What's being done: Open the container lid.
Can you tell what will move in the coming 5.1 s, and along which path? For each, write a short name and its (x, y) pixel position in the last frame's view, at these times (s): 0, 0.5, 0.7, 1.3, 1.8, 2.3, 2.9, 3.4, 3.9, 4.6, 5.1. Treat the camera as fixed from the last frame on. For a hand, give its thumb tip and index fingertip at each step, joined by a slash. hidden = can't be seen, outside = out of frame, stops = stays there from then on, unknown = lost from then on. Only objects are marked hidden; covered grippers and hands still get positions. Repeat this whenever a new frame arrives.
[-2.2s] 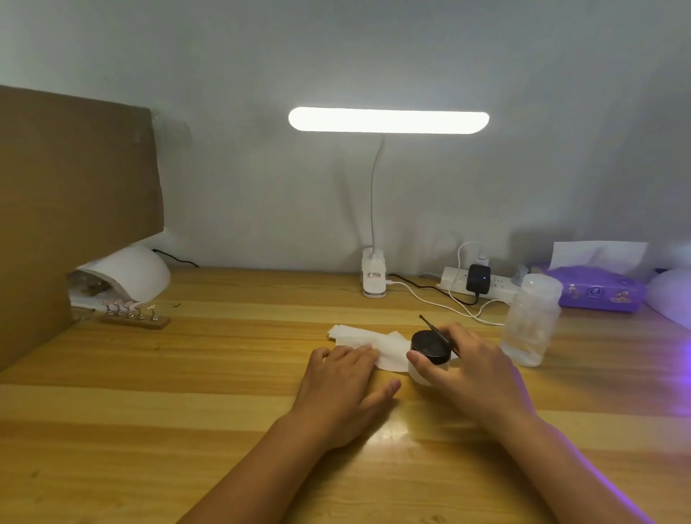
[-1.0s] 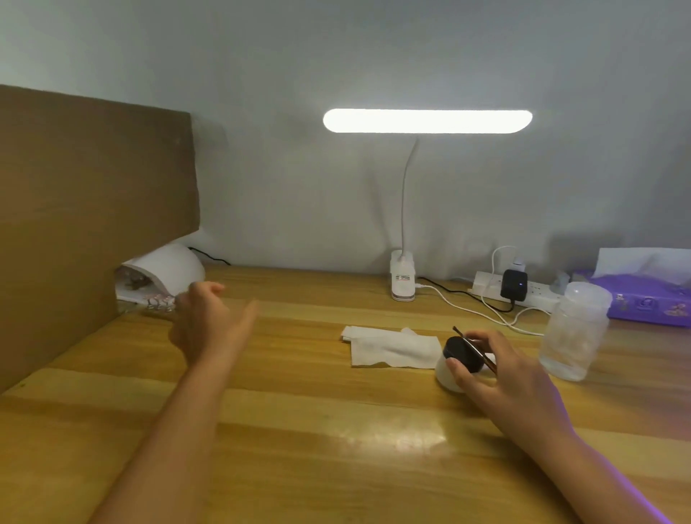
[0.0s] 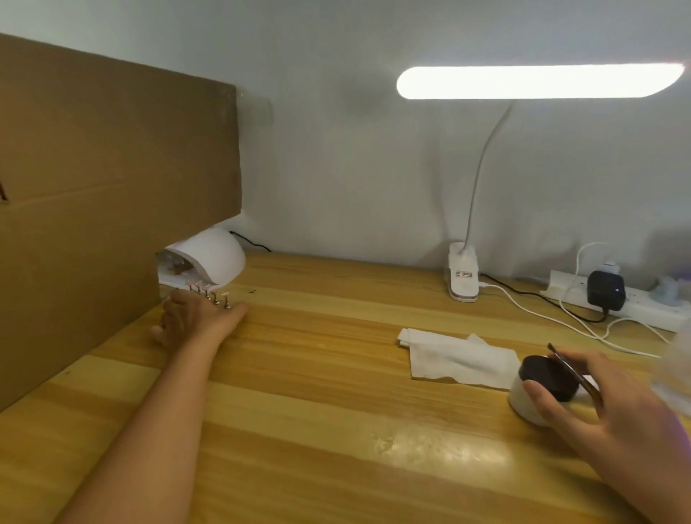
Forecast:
small frosted jar: (533, 398) (532, 398) (536, 399) (589, 378) (575, 397) (533, 407) (510, 397) (524, 406) (526, 404) (520, 398) (535, 412)
black jar lid: (548, 377) (543, 377) (546, 378) (611, 352) (599, 375) (555, 392) (549, 383) (565, 391) (562, 384) (564, 385) (583, 412)
brown nail brush: (583, 380) (570, 377) (568, 375) (645, 343) (620, 358) (573, 374) (583, 368) (585, 381) (591, 384) (599, 381) (639, 417)
wooden stand with fake nails: (207, 301) (199, 303) (206, 305) (457, 352) (494, 393) (493, 397) hidden hidden hidden hidden hidden
pink fake nail on metal peg: hidden hidden hidden (484, 342) (529, 390) hidden hidden hidden hidden hidden hidden
left hand: (246, 305)/(172, 296) (224, 313)/(180, 308) (215, 321)/(205, 319) (418, 373)/(420, 327) (475, 393)/(472, 356) (517, 429)/(500, 368) (541, 421)/(505, 362) (565, 442)/(525, 380) (563, 428)/(526, 389) (558, 427)/(522, 360) (557, 447)/(532, 360)
right hand: (529, 401)/(545, 361) (522, 392)/(540, 363) (523, 391)/(542, 364) (588, 350)/(605, 348) (564, 369)/(601, 371) (518, 396)/(556, 379) (523, 388)/(556, 383) (556, 390)/(567, 395) (560, 395)/(538, 361) (557, 394)/(528, 347) (583, 441)/(560, 381)

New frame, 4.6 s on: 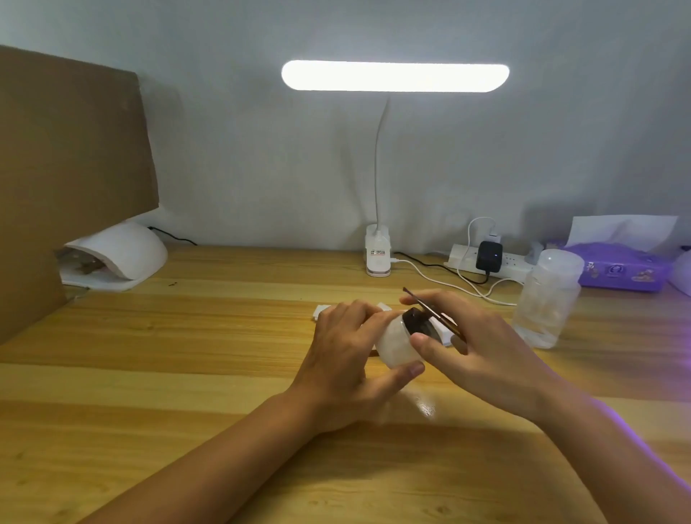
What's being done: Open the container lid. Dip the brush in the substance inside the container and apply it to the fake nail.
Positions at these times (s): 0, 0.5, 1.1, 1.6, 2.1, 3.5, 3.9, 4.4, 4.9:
small frosted jar: (397, 345) (412, 356) (412, 346) (418, 350) stops
black jar lid: (421, 326) (435, 346) (470, 358) (489, 349) (491, 355) stops
brown nail brush: (444, 320) (471, 343) (501, 350) (505, 345) (488, 297) (481, 353) (484, 354) (489, 335) (482, 345)
left hand: (421, 362)/(402, 315) (427, 381)/(411, 314) (425, 376)/(410, 326) (422, 376)/(415, 320) (426, 381)/(411, 331) (419, 375)/(413, 326) (419, 376)/(415, 327) (416, 374)/(411, 323) (417, 373)/(411, 322)
right hand: (411, 333)/(399, 301) (432, 367)/(424, 326) (465, 384)/(486, 351) (479, 371)/(494, 337) (496, 322)/(488, 314) (440, 368)/(438, 362) (445, 369)/(442, 365) (449, 345)/(450, 347) (442, 357)/(446, 359)

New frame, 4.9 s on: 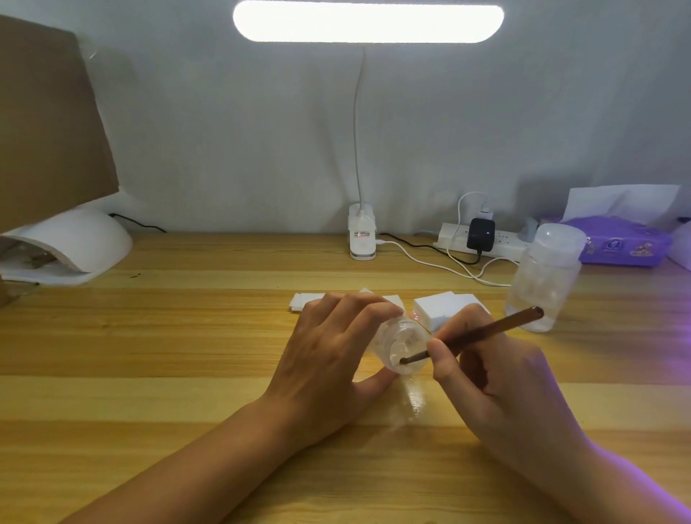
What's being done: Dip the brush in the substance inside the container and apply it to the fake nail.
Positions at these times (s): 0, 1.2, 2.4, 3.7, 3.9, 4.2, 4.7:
small frosted jar: (402, 345) (317, 295) (289, 299) stops
brown nail brush: (474, 335) (526, 330) (522, 329) (503, 366) (504, 366) (507, 368) (518, 368)
pink fake nail on metal peg: hidden (400, 325) (401, 326) (414, 335) stops
left hand: (402, 366)/(395, 310) (329, 297)/(310, 275) (368, 349)/(348, 299) (363, 349)/(370, 332) stops
right hand: (428, 351)/(434, 352) (487, 313)/(475, 295) (467, 314)/(470, 301) (452, 347)/(457, 342) (451, 349)/(458, 345) (452, 350)/(457, 347) (461, 347)/(466, 344)

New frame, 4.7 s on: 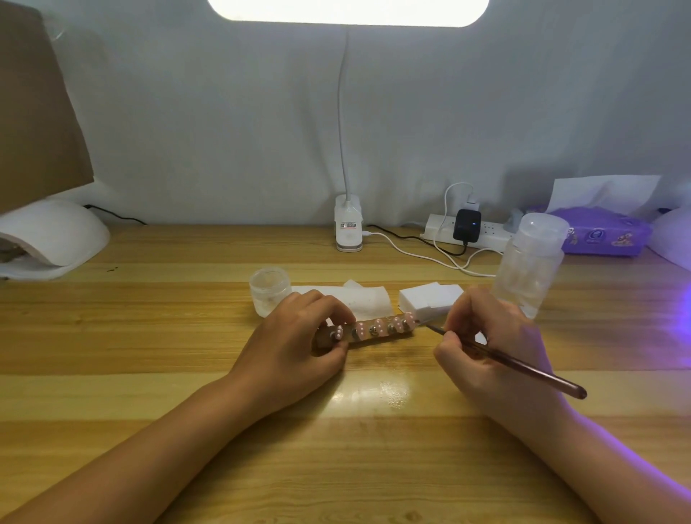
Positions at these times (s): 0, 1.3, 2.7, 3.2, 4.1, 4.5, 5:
brown nail brush: (500, 357) (489, 356) (485, 353) (493, 356) (495, 345) (496, 349) (497, 356)
right hand: (443, 337)/(449, 334) (437, 334)/(440, 327) (435, 333)/(439, 329) (440, 341)/(445, 339) (439, 322)/(447, 325) (440, 329)/(449, 332) (442, 335)/(446, 329)

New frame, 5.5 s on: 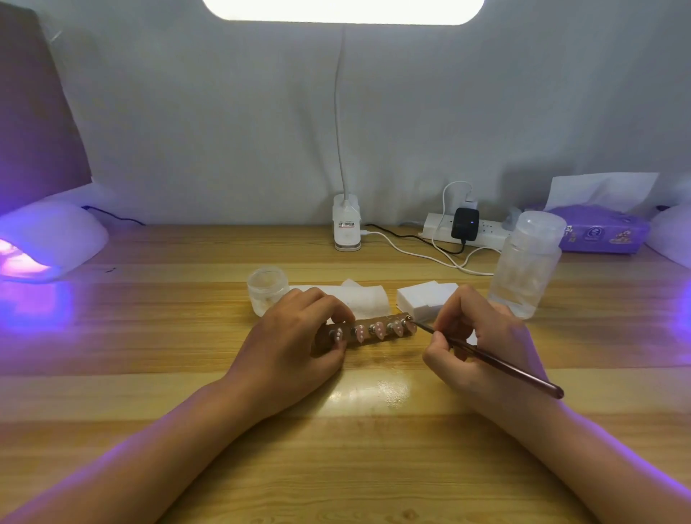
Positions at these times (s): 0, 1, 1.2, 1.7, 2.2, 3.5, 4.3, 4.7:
brown nail brush: (486, 357) (491, 356) (500, 358) (480, 342) (439, 362) (427, 351) (448, 339) (453, 375)
wooden stand with fake nails: (365, 331) (364, 330) (363, 329) (351, 334) (355, 351) (374, 343) (379, 340) (366, 339)
pink fake nail on metal peg: (396, 327) (394, 323) (393, 322) (373, 323) (375, 347) (380, 340) (382, 344) (368, 317)
left hand: (341, 342)/(352, 326) (344, 341)/(351, 325) (344, 340)/(350, 326) (335, 339)/(329, 323) (332, 349)/(330, 326) (375, 349)/(373, 344) (376, 352)/(380, 347) (365, 323)/(372, 320)
right hand: (429, 342)/(436, 335) (437, 341)/(444, 341) (441, 340)/(448, 340) (438, 303)/(431, 295) (390, 374)/(404, 336) (388, 358)/(397, 332) (411, 342)/(424, 314) (402, 324)/(388, 314)

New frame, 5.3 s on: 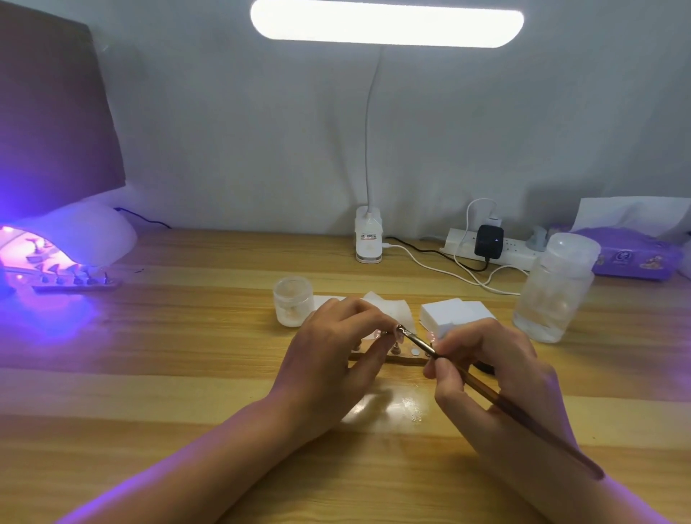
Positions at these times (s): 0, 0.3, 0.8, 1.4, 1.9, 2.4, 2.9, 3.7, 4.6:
brown nail brush: (500, 401) (500, 400) (507, 405) (480, 408) (483, 414) (497, 377) (522, 356) (518, 358) (508, 382)
right hand: (439, 369)/(433, 355) (437, 367)/(434, 360) (447, 364)/(446, 344) (435, 371)/(428, 351) (438, 377)/(429, 361) (439, 342)/(442, 320) (458, 341)/(450, 345) (453, 348)/(446, 347) (446, 363)/(436, 348)

